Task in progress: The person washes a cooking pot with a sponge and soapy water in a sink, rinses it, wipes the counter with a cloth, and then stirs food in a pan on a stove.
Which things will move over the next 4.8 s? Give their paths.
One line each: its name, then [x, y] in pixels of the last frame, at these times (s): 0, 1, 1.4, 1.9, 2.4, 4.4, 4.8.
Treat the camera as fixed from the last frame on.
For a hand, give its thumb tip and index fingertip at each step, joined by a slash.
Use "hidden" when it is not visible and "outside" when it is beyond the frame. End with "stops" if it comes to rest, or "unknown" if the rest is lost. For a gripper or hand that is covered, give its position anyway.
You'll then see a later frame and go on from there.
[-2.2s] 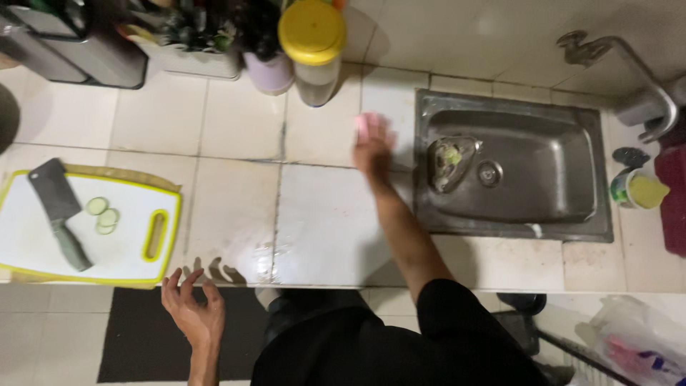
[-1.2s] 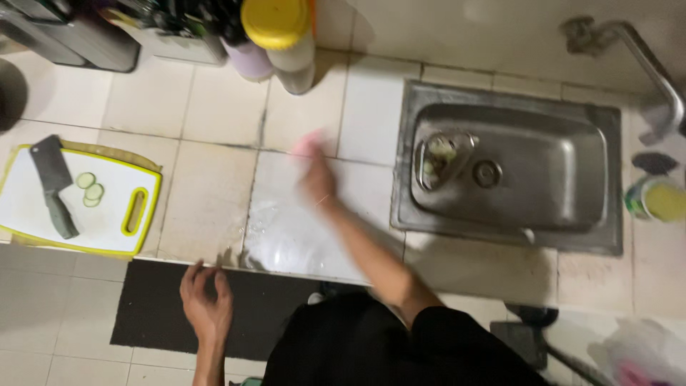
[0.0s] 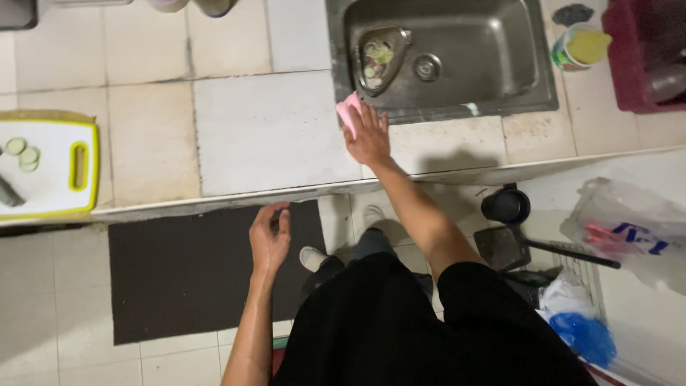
pink cloth: [352, 113] [595, 91] [591, 102] [574, 53] outside [623, 1] [583, 6]
left hand: [285, 211]/[287, 203] [425, 202]/[418, 197] [425, 174]/[421, 168] [437, 154]/[434, 149] [410, 158]/[402, 158] [523, 20]/[527, 23] [517, 4]/[518, 15]
right hand: [345, 131]/[351, 107] [544, 115]/[560, 96] [539, 125]/[568, 113] [523, 71]/[546, 58] outside outside outside

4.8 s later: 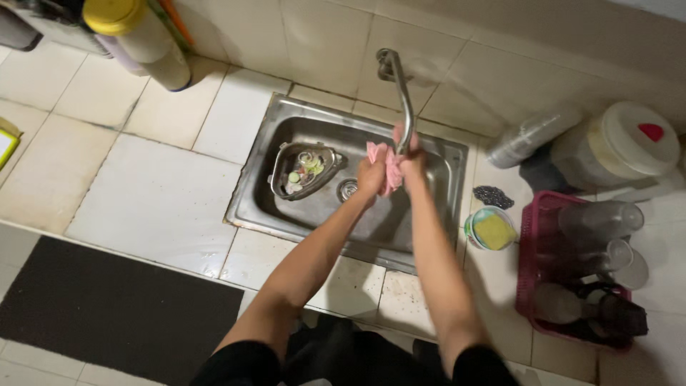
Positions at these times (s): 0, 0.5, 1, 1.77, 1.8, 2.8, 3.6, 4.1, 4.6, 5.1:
pink cloth: [386, 166] [406, 168] [365, 156] [397, 165] [397, 164] [477, 160] [477, 160] hidden hidden hidden
left hand: [384, 152]/[390, 162] [399, 169]/[399, 154] [368, 149]/[381, 146] [383, 162]/[385, 162] [384, 162]/[385, 162] [362, 172]/[370, 172] [295, 191]/[283, 177] [124, 236]/[124, 222] outside outside
right hand: [404, 140]/[401, 128] [399, 166]/[392, 160] [369, 161]/[373, 147] [389, 156]/[387, 168] [391, 156]/[388, 166] [363, 144]/[359, 148] [316, 164]/[318, 162] [221, 186]/[228, 181] [4, 183]/[8, 181] outside

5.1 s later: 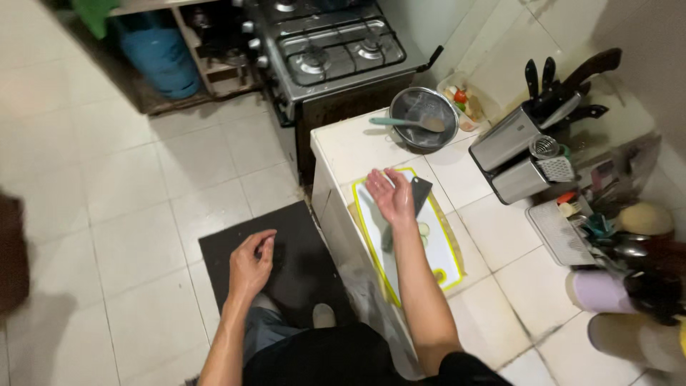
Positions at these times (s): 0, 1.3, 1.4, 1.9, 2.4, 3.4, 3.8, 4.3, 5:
gray spatula with teal handle: [409, 122] outside outside outside outside outside outside outside outside
left hand: [271, 239]/[273, 231] outside outside outside outside outside outside outside outside
right hand: [393, 171]/[385, 171] outside outside outside outside outside outside outside outside

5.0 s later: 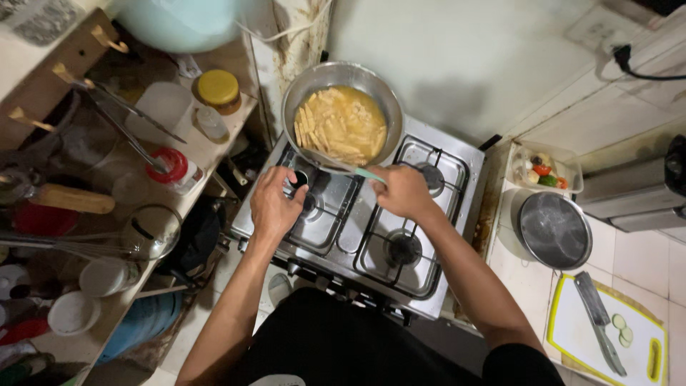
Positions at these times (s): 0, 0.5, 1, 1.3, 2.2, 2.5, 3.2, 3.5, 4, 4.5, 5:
gray spatula with teal handle: [348, 167] [401, 125] [402, 143] [387, 154] [395, 121] [404, 135] [415, 135] [409, 134] [378, 121] [386, 102] [348, 134]
right hand: [377, 182]/[371, 170] [421, 149]/[423, 142] [421, 151]/[423, 149] [399, 171]/[404, 168] [410, 135]/[413, 131] [433, 148]/[431, 144] [447, 141]/[447, 130] [430, 143]/[430, 138] [396, 138]/[398, 144] [403, 123]/[400, 112] [374, 167]/[371, 144]

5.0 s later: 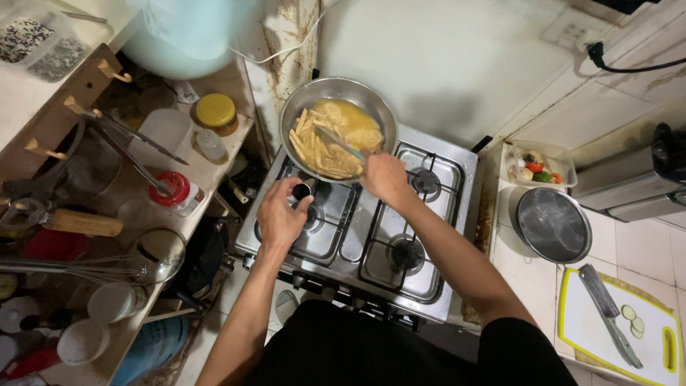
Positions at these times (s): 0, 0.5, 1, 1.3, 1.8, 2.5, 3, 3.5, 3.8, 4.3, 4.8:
gray spatula with teal handle: [343, 144] [339, 153] [366, 143] [377, 173] [356, 165] [352, 132] [333, 139] [309, 147] [329, 139] [376, 134] [368, 132]
left hand: [311, 200]/[298, 183] [320, 202]/[307, 183] [321, 202]/[308, 184] [322, 202]/[309, 184] stops
right hand: [370, 173]/[366, 152] [366, 190]/[366, 165] [392, 171]/[387, 147] [414, 180]/[398, 170] [376, 192]/[370, 173] [374, 163]/[367, 138] [360, 163]/[346, 141] [330, 180]/[329, 161] [355, 178]/[351, 156] [392, 165]/[394, 147] [381, 159]/[383, 154]

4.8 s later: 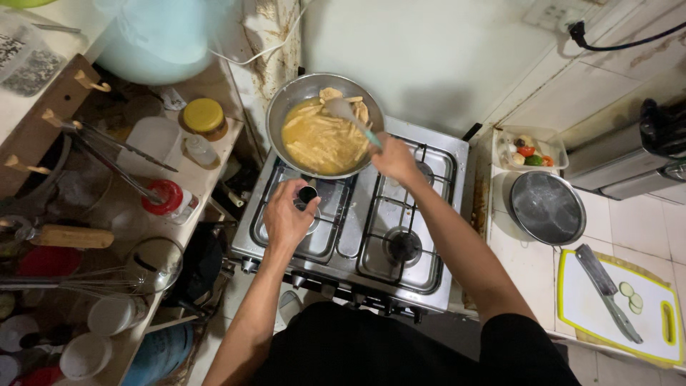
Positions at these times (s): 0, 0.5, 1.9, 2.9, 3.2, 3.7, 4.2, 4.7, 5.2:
gray spatula with teal handle: [358, 123] [362, 114] [367, 113] [332, 133] [335, 156] [381, 133] [364, 136] [330, 167] [357, 142]
right hand: [373, 150]/[375, 145] [376, 143]/[382, 145] [380, 131]/[384, 127] [364, 154]/[359, 151] [366, 175]/[362, 167] [403, 146]/[401, 144] [388, 156]/[384, 148] [355, 190]/[347, 170] [375, 173]/[370, 153]

